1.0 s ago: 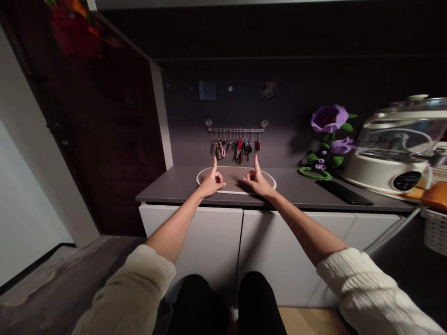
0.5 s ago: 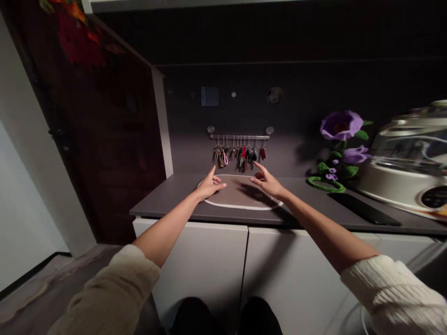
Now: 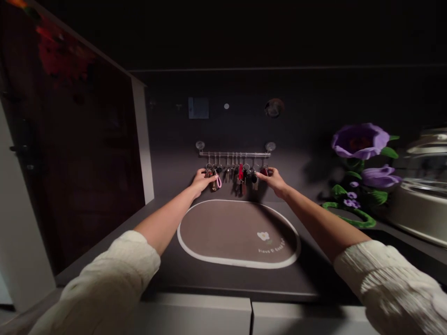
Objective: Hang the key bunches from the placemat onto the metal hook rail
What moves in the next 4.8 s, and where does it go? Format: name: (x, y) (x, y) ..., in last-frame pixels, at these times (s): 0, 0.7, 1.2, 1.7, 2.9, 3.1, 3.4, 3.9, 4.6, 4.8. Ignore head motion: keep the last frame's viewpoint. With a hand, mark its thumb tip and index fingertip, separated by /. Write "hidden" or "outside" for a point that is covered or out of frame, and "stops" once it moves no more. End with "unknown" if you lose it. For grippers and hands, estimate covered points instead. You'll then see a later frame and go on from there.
key bunch with pink loop: (218, 181) (226, 178) (226, 174) (231, 161) (224, 175) (216, 199) (196, 213) (190, 215) stops
key bunch with brown-gold charm: (212, 181) (219, 179) hidden hidden hidden hidden hidden (200, 210) stops
key bunch with red strap: (241, 173) (241, 173) (238, 172) (242, 162) (232, 187) (229, 214) (224, 219) stops
black key bunch: (253, 177) (251, 178) (247, 175) (249, 164) (241, 178) (241, 200) (248, 213) stops
key bunch with red tag: (265, 174) (261, 170) hidden hidden hidden hidden (256, 194) (266, 203) (261, 211) (261, 211)
left hand: (219, 176)/(207, 169) (226, 166)/(223, 171) (223, 162)/(229, 167) (221, 153)/(233, 152) (214, 165)/(228, 167) (213, 186)/(218, 191) (207, 199)/(204, 200) (201, 204)/(198, 199) (206, 180)/(203, 188) (204, 171)/(198, 193)
right hand: (256, 173)/(264, 168) (254, 166)/(251, 171) (258, 164)/(247, 167) (255, 155)/(249, 152) (247, 167)/(241, 167) (243, 186)/(239, 190) (250, 192)/(248, 201) (258, 204)/(261, 205) (237, 201)/(239, 208) (235, 183)/(237, 210)

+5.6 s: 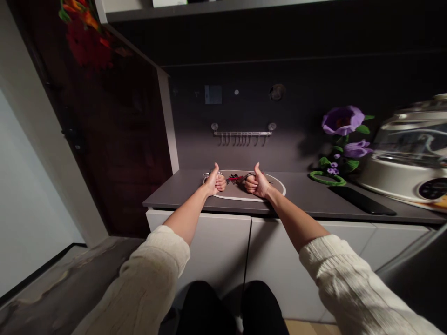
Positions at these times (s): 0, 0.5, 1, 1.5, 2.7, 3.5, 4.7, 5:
key bunch with pink loop: (211, 176) (211, 176) (211, 176) (212, 179) (213, 178) (222, 175) (220, 148) (220, 150)
left hand: (214, 163)/(216, 180) (221, 157)/(220, 161) (215, 169)/(216, 169) (219, 172)/(217, 169) (219, 168)/(220, 168) (220, 163)/(221, 164) (210, 160)/(212, 164) (209, 160)/(211, 164)
right hand: (257, 163)/(256, 181) (234, 158)/(231, 165) (227, 167)/(226, 165) (227, 171)/(225, 171) (223, 173)/(222, 173) (223, 164)/(224, 166) (224, 140)/(224, 140) (224, 142)/(224, 142)

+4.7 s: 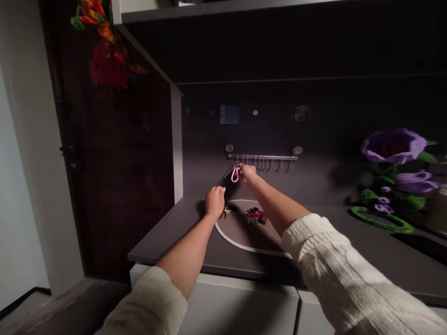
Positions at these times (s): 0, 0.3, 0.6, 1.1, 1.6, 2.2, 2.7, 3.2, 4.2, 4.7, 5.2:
key bunch with brown-gold charm: (228, 211) (228, 211) (228, 211) (228, 211) (228, 211) (228, 211) (224, 207) (228, 206) (229, 205) (235, 207) (242, 195)
left hand: (223, 188)/(225, 193) (222, 188)/(224, 193) (222, 188)/(223, 193) (219, 188)/(221, 192) (222, 196)/(223, 197) (224, 206)/(224, 209) (224, 197)/(225, 198) (223, 190)/(227, 191) (228, 193)/(231, 195) (238, 195)/(237, 198) (234, 197)/(235, 199)
right hand: (239, 164)/(240, 164) (239, 166)/(239, 167) (239, 168)/(239, 169) (238, 174)/(239, 172) (239, 189)/(238, 186) (237, 205)/(233, 203) (236, 205)/(233, 204) (235, 200)/(233, 198) (242, 191)/(239, 193) (246, 188)/(243, 190) (251, 177)/(249, 180)

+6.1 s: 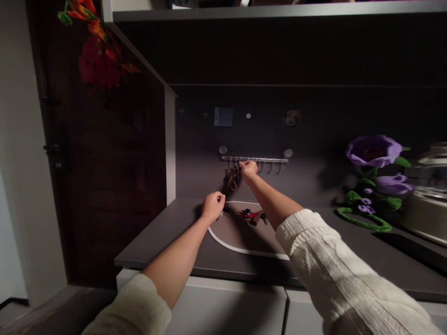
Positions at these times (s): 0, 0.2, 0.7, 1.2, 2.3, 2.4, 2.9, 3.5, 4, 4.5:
left hand: (224, 196)/(225, 200) (224, 195)/(225, 200) (222, 195)/(223, 200) (222, 195)/(223, 199) (219, 194)/(220, 197) (219, 196)/(221, 198) (222, 208)/(221, 209) (219, 210)/(219, 212) (219, 204)/(220, 207) (223, 201)/(225, 205)
right hand: (239, 162)/(239, 164) (240, 163)/(239, 164) (239, 163)/(238, 164) (240, 166)/(239, 166) (241, 181)/(239, 180) (239, 187)/(238, 185) (233, 206)/(231, 205) stops

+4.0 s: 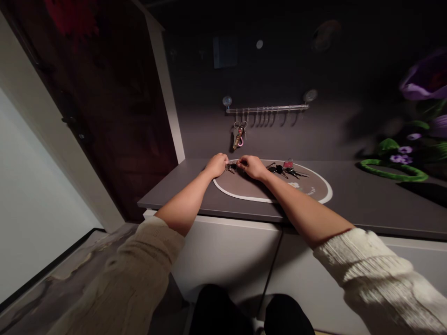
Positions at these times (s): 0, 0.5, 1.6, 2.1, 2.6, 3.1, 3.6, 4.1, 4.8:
small silver key bunch: (230, 167) (231, 167) (237, 165) (251, 147) (249, 129) (249, 128) (249, 132) stops
left hand: (226, 162)/(228, 164) (230, 158)/(232, 162) (236, 159)/(236, 159) (236, 158)/(238, 161) (235, 157)/(236, 161) (235, 157)/(236, 161) (232, 156)/(233, 160) stops
right hand: (239, 165)/(236, 165) (237, 163)/(236, 163) (241, 156)/(242, 159) (250, 140)/(251, 143) (253, 120)/(254, 120) (253, 118)/(253, 117) (252, 123)/(252, 123) (250, 127)/(250, 127) (250, 140)/(252, 138)

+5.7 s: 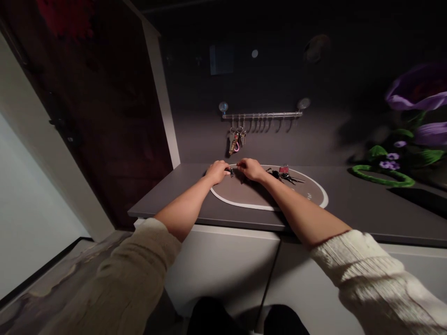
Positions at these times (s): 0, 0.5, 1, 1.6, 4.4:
small dark key bunch: (230, 172) (230, 172) (231, 169) (231, 168) (254, 135)
left hand: (229, 173)/(231, 170) (228, 169)/(230, 170) (228, 161)/(231, 165) (231, 162)/(232, 166) (231, 165)/(233, 169)
right hand: (239, 169)/(238, 166) (240, 170)/(236, 169) (235, 170)/(234, 166) (235, 167)/(235, 163) (256, 130)/(255, 131)

